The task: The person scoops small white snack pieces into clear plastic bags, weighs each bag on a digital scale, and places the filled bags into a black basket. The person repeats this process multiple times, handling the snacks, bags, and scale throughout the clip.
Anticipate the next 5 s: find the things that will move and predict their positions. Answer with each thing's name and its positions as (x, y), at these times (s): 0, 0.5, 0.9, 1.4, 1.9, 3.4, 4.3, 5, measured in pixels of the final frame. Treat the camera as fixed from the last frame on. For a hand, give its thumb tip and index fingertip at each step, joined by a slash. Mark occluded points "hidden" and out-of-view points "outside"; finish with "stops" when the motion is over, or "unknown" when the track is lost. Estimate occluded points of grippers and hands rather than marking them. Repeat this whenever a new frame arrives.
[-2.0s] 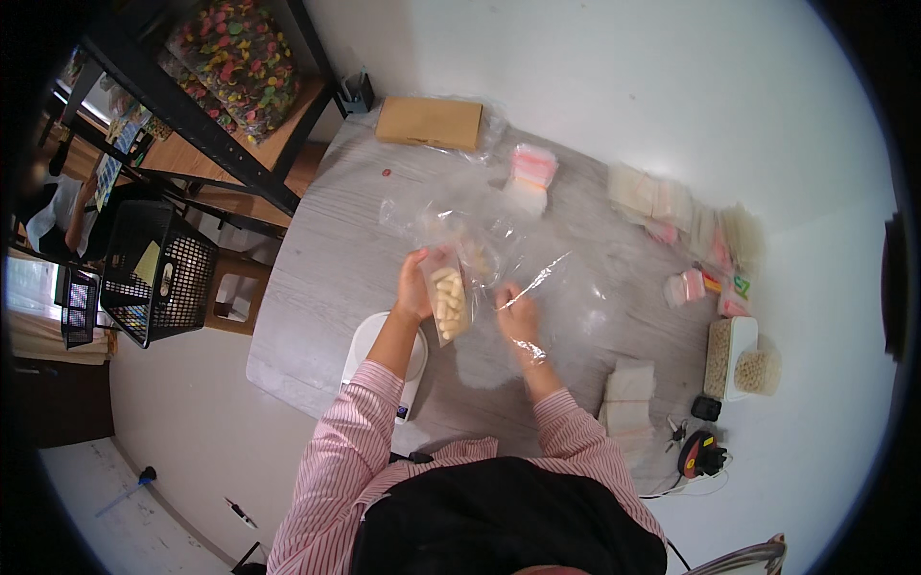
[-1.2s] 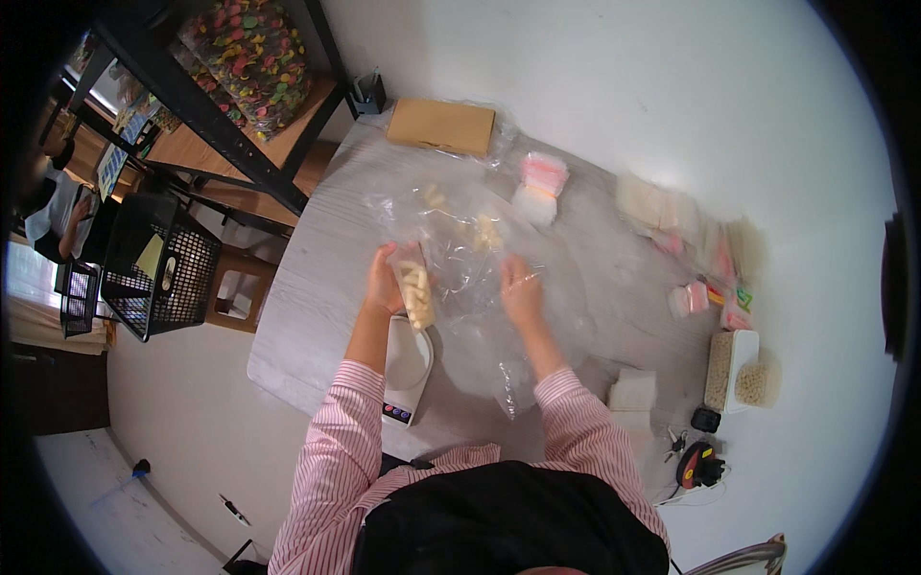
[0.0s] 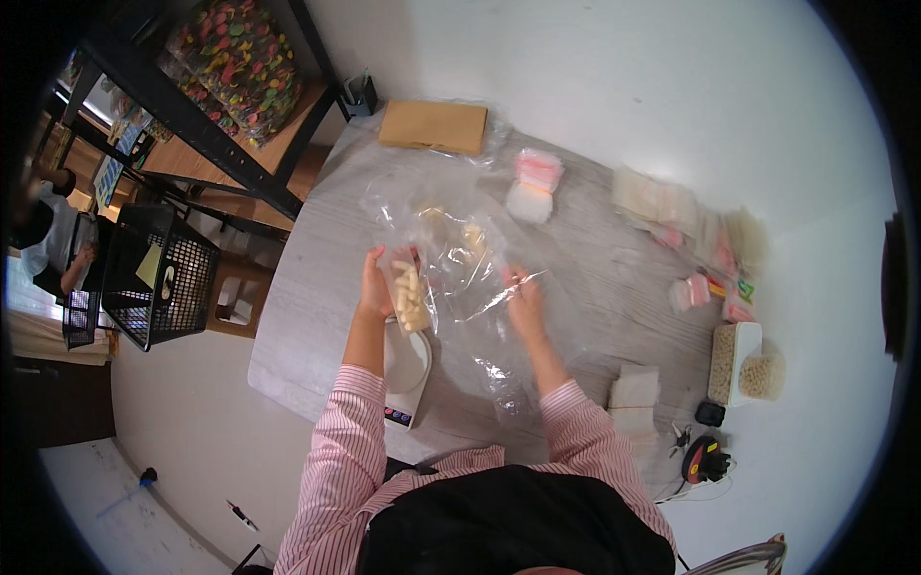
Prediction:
small clear zip bag of white snacks: (409, 293) (441, 290) (423, 300) (479, 403) (528, 436) (343, 227) (377, 245) (397, 247)
large clear plastic bag: (475, 273) (493, 269) (504, 273) (492, 308) (492, 308) (463, 263) (484, 282) (498, 290)
translucent plastic scoop: (479, 243) (484, 263) (507, 278) (583, 380) (581, 454) (464, 236) (470, 249) (480, 243)
left hand: (379, 246)/(414, 247) (406, 244)/(445, 242) (406, 267)/(415, 248) (497, 420)/(478, 368) (534, 451)/(543, 403) (355, 185)/(367, 195) (391, 205)/(405, 215) (406, 211)/(434, 215)
right hand: (507, 277)/(505, 271) (497, 293)/(500, 287) (528, 306)/(522, 304) (593, 409)/(584, 406) (615, 473)/(611, 463) (489, 274)/(488, 258) (488, 277)/(490, 264) (506, 271)/(499, 267)

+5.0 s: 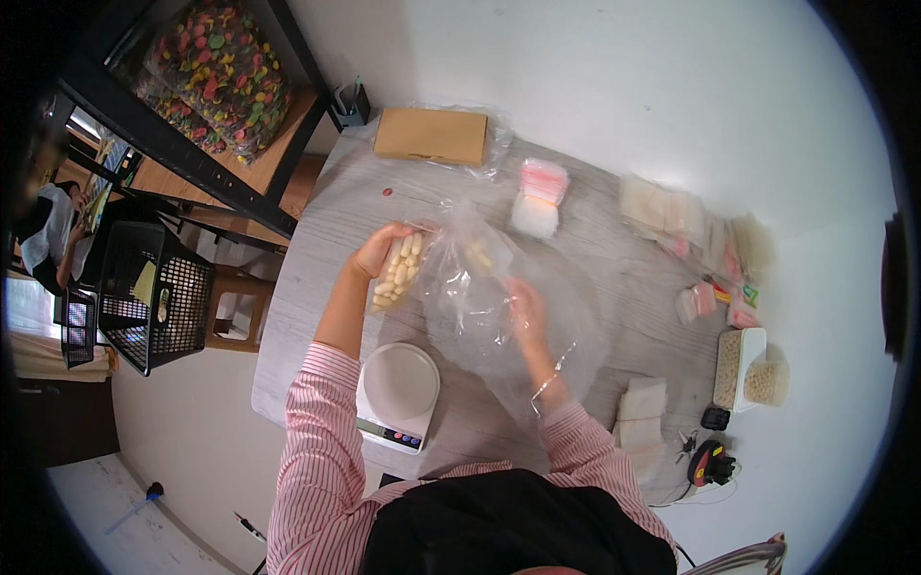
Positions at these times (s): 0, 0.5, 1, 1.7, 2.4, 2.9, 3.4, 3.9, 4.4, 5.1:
small clear zip bag of white snacks: (399, 269) (381, 258) (404, 389) (519, 431) (468, 442) (444, 455) (430, 444) (415, 432) (404, 397) (416, 355)
large clear plastic bag: (504, 305) (489, 309) (498, 326) (498, 326) (498, 326) (498, 326) (498, 326) (498, 326) (498, 326) (507, 287)
translucent plastic scoop: (485, 260) (521, 335) (589, 444) (579, 487) (614, 465) (533, 364) (509, 272) stops
left hand: (407, 231)/(436, 233) (385, 232)/(389, 204) (358, 424)/(410, 308) (553, 478)/(548, 437) (503, 486)/(466, 426) (478, 495)/(424, 443) (468, 485)/(393, 440) (419, 485)/(397, 429) (400, 435)/(389, 389) (281, 399)/(276, 379)
right hand: (512, 288)/(504, 283) (546, 361)/(538, 360) (604, 454)/(598, 449) (615, 505)/(615, 492) (635, 469)/(631, 460) (555, 390)/(549, 378) (535, 471)/(552, 448) (431, 455)/(417, 437) (410, 405)/(410, 392) (463, 339)/(473, 330)

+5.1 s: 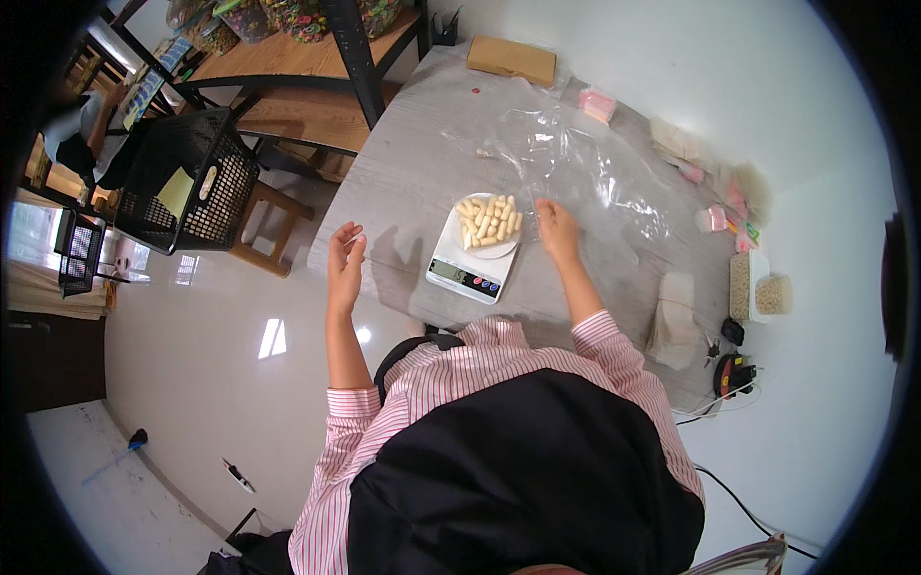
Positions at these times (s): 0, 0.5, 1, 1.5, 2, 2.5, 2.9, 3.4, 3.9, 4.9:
small clear zip bag of white snacks: (489, 221) (489, 221) (490, 225) (482, 194) (425, 188) (424, 190) (455, 186) (486, 217) (482, 245) (302, 214)
large clear plastic bag: (576, 165) (526, 118) stops
left hand: (361, 237)/(353, 224) (376, 190)/(360, 175) (431, 146)/(421, 141) (421, 154)/(420, 143) (410, 151)/(412, 149) (407, 149)/(409, 149) (428, 159)/(427, 160) (463, 189)/(458, 186) (471, 221)/(469, 214) (295, 228)/(299, 211)
right hand: (538, 203)/(541, 205) (531, 208)/(544, 206) (531, 229)/(539, 224) (522, 184)/(520, 181) (465, 165)/(464, 162) (468, 166)/(466, 162) (487, 164)/(487, 161) (507, 195)/(511, 189) (493, 219)/(496, 214) (313, 182)/(320, 175)

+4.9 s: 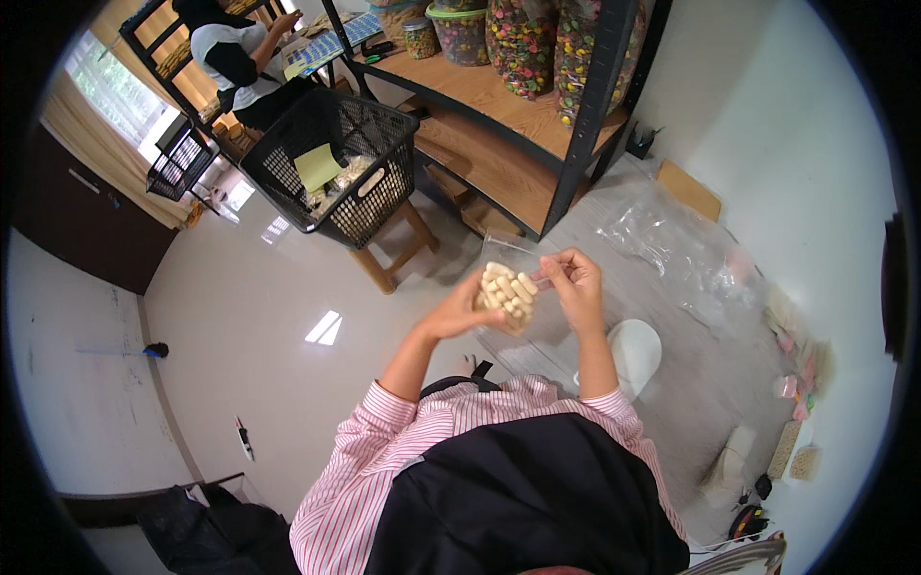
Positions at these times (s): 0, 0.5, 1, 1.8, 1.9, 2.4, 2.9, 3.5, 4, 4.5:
small clear zip bag of white snacks: (508, 286) (446, 245) hidden hidden hidden hidden hidden hidden hidden hidden
large clear plastic bag: (679, 252) (679, 252) (679, 252) (679, 252) (679, 252) (678, 262) (684, 271) (679, 274) (694, 264) (713, 252)
translucent plastic scoop: (710, 311) (710, 311) (710, 311) (710, 311) (710, 311) (710, 311) (707, 317) (720, 329) (769, 400) (780, 460)
left hand: (505, 302)/(507, 282) (441, 247)/(443, 241) (437, 226)/(434, 216) (685, 365)/(673, 344) (688, 364)/(673, 349) (683, 294)/(669, 304) (678, 302)/(678, 314) (678, 301)/(676, 312) (692, 296)/(699, 300) (735, 258)/(740, 255)
right hand: (540, 268)/(541, 260) (471, 278)/(495, 243) (528, 303)/(524, 309) (734, 361)/(738, 355) (729, 339)/(734, 334) (703, 337)/(706, 331) (719, 332)/(719, 330) (727, 349)/(727, 345) (752, 427)/(752, 416) (760, 469)/(759, 467)

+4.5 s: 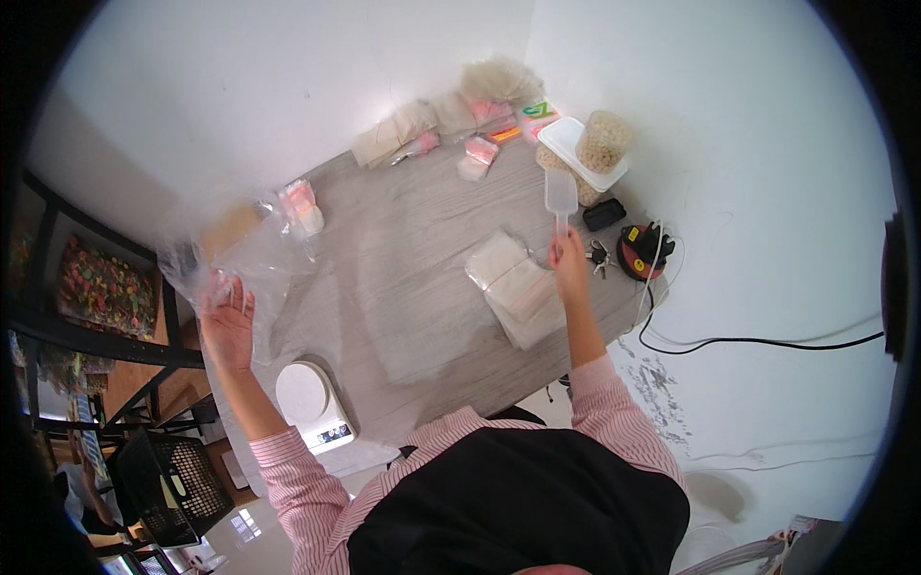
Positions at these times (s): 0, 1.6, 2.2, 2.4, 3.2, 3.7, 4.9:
large clear plastic bag: (242, 266) (327, 265) (338, 264) (342, 262) (391, 274) (287, 224) (124, 415)
left hand: (203, 295)/(215, 269) (266, 376)/(264, 342) (347, 353)/(338, 338) (328, 355)/(323, 345) (335, 314)/(321, 274) (167, 230)/(174, 222) unknown
right hand: (559, 233)/(555, 232) (394, 213)/(382, 210) (410, 156)/(396, 157) (451, 120)/(445, 112) (430, 62)/(432, 52) (448, 42)/(447, 31) (218, 412)/(215, 414)

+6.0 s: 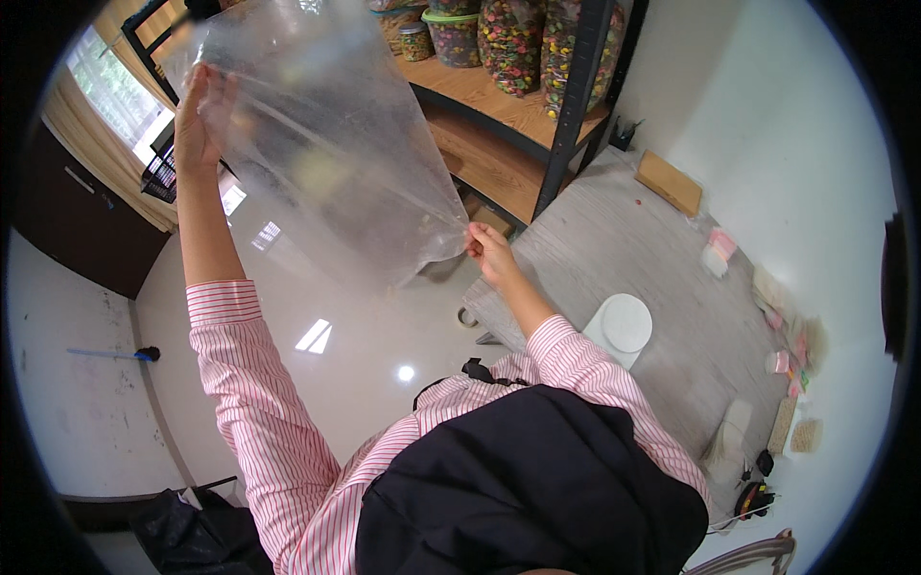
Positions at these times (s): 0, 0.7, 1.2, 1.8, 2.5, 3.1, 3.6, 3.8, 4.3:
large clear plastic bag: (328, 151) (462, 142) (722, 223) (773, 339) (704, 399) (687, 387) (673, 388) stops
left hand: (198, 76)/(206, 66) (401, 24)/(427, 3) (615, 223)/(606, 214) (686, 338)/(689, 349) (632, 381)/(623, 362) (619, 403)/(613, 388) (604, 405)/(601, 396) stops
right hand: (471, 225)/(468, 226) (573, 104)/(548, 88) (836, 106)/(831, 104) (874, 352)/(875, 354) (756, 469)/(757, 471) (663, 312)/(667, 302) (669, 307)/(670, 305) (661, 303)/(662, 303) (673, 300)/(675, 302)

